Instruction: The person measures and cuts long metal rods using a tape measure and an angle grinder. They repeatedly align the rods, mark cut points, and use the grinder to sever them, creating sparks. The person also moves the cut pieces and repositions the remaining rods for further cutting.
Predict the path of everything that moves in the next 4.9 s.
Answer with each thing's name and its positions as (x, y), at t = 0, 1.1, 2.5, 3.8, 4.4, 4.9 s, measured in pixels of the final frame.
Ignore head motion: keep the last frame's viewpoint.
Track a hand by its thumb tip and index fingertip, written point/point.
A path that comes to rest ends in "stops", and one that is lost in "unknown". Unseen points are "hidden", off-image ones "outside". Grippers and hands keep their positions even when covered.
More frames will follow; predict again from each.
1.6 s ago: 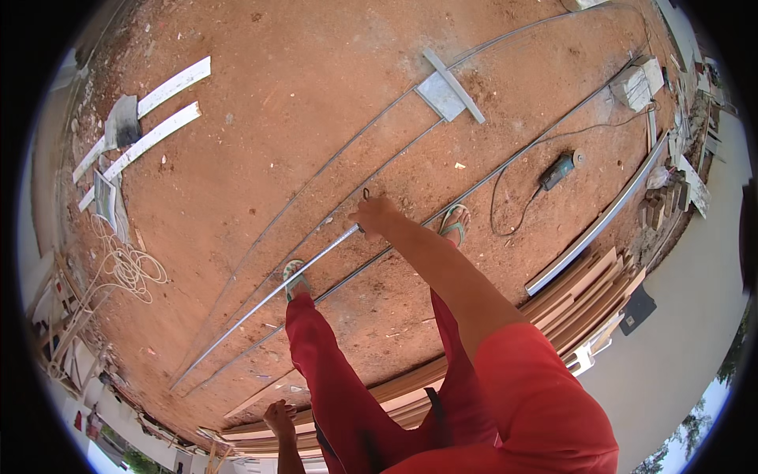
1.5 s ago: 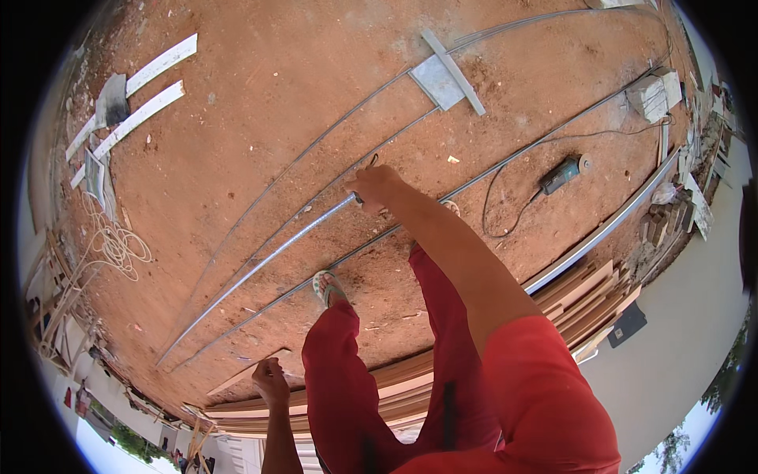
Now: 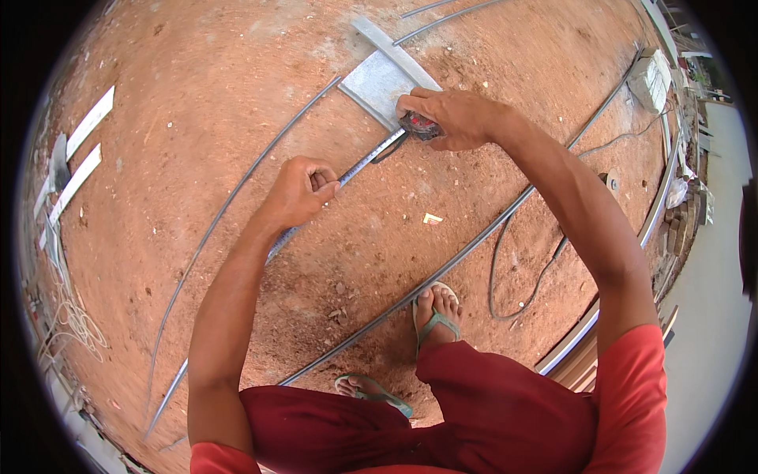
tape measure: (418, 124) (375, 247) (333, 345) (297, 398) (319, 455) (319, 455)
long steel rod: (397, 306) (397, 306) (397, 306) (397, 306) (397, 306) (363, 304)
long steel rod: (400, 307) (400, 307) (400, 307) (400, 307) (400, 307) (365, 306)
left hand: (337, 189)/(332, 192) (311, 282)/(301, 289) (280, 346)/(279, 356) (310, 377)/(312, 375) (273, 401)/(266, 400) (278, 384)/(270, 384)
right hand: (433, 145)/(408, 112) (431, 227)/(393, 196) (378, 310)/(366, 277) (298, 334)/(272, 309) (370, 287)/(367, 275) (424, 263)/(418, 242)

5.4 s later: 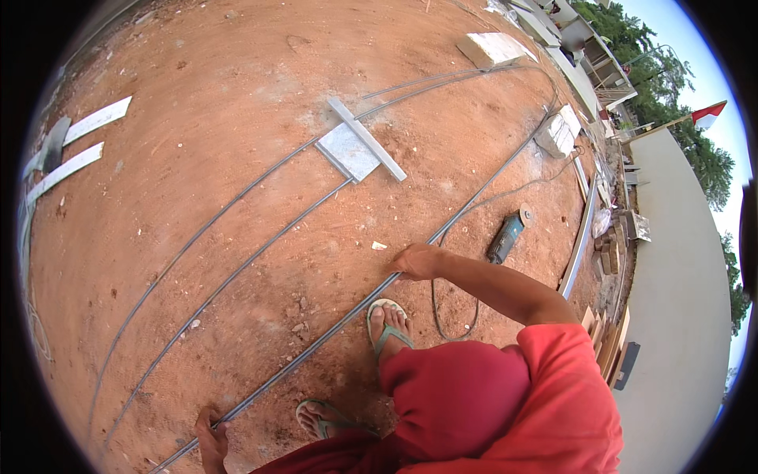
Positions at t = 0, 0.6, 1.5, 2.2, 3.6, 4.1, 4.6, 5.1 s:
shorter steel rod: (219, 288) (219, 288) (130, 471) outside (225, 390) outside stops
long steel rod: (326, 335) (310, 351) (216, 435) (216, 435) (295, 374) (144, 472) stops
long steel rod: (327, 338) (311, 353) (219, 436) (219, 436) (297, 376) (145, 473) stops
left hand: (227, 426)/(218, 423) (229, 428)/(220, 421) (142, 423)/(148, 415) (164, 432)/(170, 429) (196, 441)/(211, 448) (177, 461)/(178, 453) outside unknown
right hand: (398, 282)/(396, 271) (395, 284)/(389, 265) (334, 244)/(349, 236) (341, 261)/(358, 251) (368, 303)/(373, 291) (222, 191)/(223, 174) (604, 410)/(603, 392) unknown

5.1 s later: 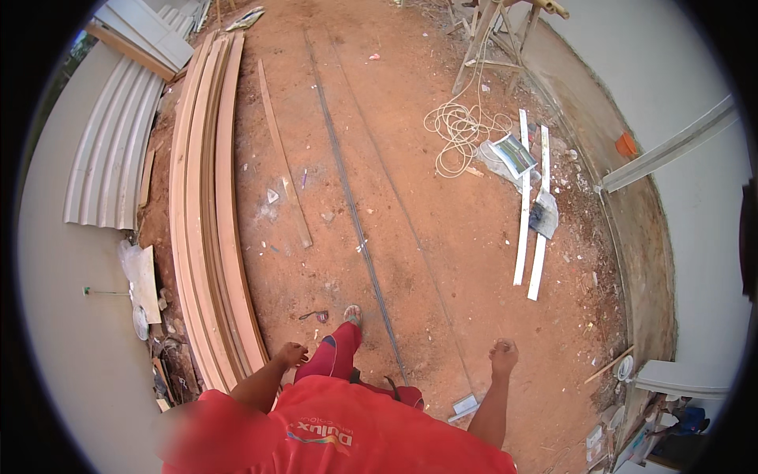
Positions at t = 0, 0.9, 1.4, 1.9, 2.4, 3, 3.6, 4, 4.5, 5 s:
left hand: (305, 353)/(307, 353) (319, 205)/(321, 210) (326, 107)/(327, 110) (334, 64)/(335, 67) (336, 51)/(337, 53) (324, 14)/(327, 15) (351, 11)/(352, 12) outside outside outside
right hand: (498, 340)/(497, 342) (476, 172)/(477, 174) (437, 116)/(438, 120) (437, 82)/(437, 87) (402, 6)/(404, 8) (408, 8)/(408, 9) outside outside outside outside

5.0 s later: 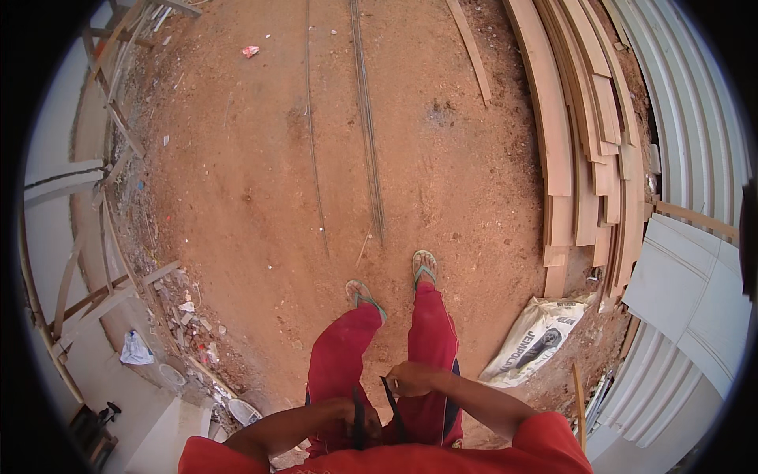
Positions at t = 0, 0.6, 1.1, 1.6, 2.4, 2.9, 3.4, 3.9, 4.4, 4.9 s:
shorter steel rod: (364, 101) (364, 101) (364, 101) (363, 48) (376, 94) (379, 122) (374, 101) (373, 78) (389, 62) (395, 72)
long steel rod: (359, 83) (359, 83) (359, 83) (359, 83) (360, 209) (366, 206) (366, 197) (367, 174) stops
long steel rod: (365, 83) (365, 83) (365, 83) (363, 29) (378, 72) (382, 104) (376, 81) (373, 48) (389, 29) (396, 35)
left hand: (377, 427)/(380, 429) (384, 239)/(381, 239) (384, 230)/(383, 230) (387, 239)/(380, 240) (392, 228)/(388, 229) (376, 217)/(371, 218) (382, 215)/(379, 217) (393, 211)/(395, 220) (402, 209)/(403, 216) (409, 209)/(414, 216)
right hand: (398, 391)/(398, 387) (398, 234)/(399, 232) (393, 196)/(393, 190) (372, 168)/(367, 175) (383, 200)/(384, 202) (383, 211)/(388, 213) (382, 201)/(388, 204) (386, 192)/(385, 194) (397, 177)/(396, 186) (405, 178)/(402, 187)

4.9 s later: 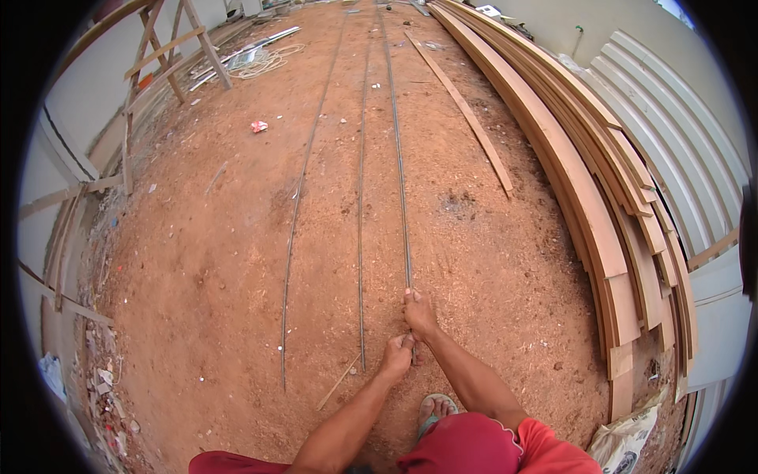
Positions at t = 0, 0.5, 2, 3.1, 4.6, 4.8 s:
shorter steel rod: (399, 154) (353, 145) (334, 170) stops
long steel rod: (362, 142) (362, 142) (364, 155) (363, 149) (365, 208) (369, 209)
long steel rod: (399, 142) (355, 134) (374, 156) (380, 150) (380, 205) (381, 205)
left hand: (412, 333)/(420, 344) (348, 325)/(354, 335) (349, 311)/(349, 319) (397, 282)/(405, 296) (371, 333)/(372, 339) (375, 333)/(377, 337)
right hand: (407, 289)/(403, 303) (338, 279)/(337, 295) (382, 308)/(375, 326) (401, 317)/(397, 326) (380, 296)/(377, 310) (378, 292)/(379, 306)

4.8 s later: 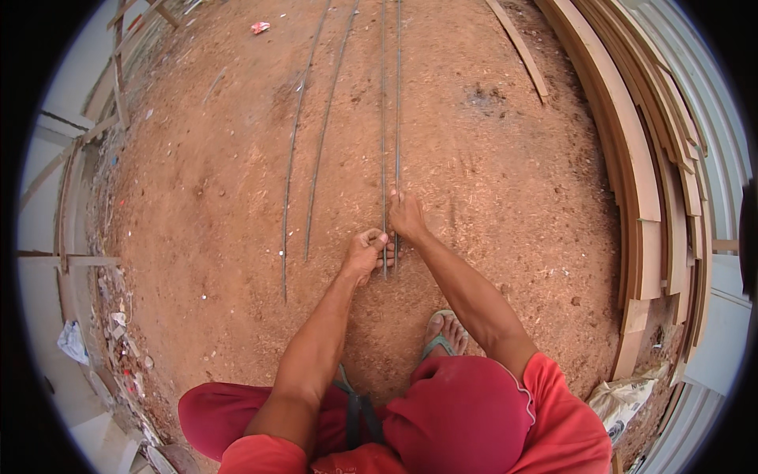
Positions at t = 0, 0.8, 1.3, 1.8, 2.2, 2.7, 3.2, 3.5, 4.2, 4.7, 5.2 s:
long steel rod: (384, 95) (394, 35) (397, 34) (392, 37) (397, 112) (397, 113) (392, 114) (393, 70) stops
long steel rod: (399, 95) (406, 38) (399, 36) (395, 39) (399, 112) (399, 113) (394, 114) (395, 70) stops
left hand: (386, 234)/(389, 239) (392, 227)/(400, 240) (404, 226)/(414, 244) (389, 228)/(396, 247) (397, 259)/(404, 264) (400, 265)/(402, 268) (398, 268)/(401, 269) (401, 270)/(400, 272) (397, 280)/(387, 281) (224, 379)/(234, 373) (190, 364)/(219, 373)
right hand: (392, 189)/(392, 205) (393, 173)/(390, 186) (395, 177)/(401, 189) (381, 185)/(388, 191) (391, 201)/(391, 205) (393, 210)/(400, 212) (388, 211)/(397, 213) (394, 220)/(406, 221) (421, 358)/(424, 347) (515, 415)/(522, 412) (646, 294)/(641, 301)

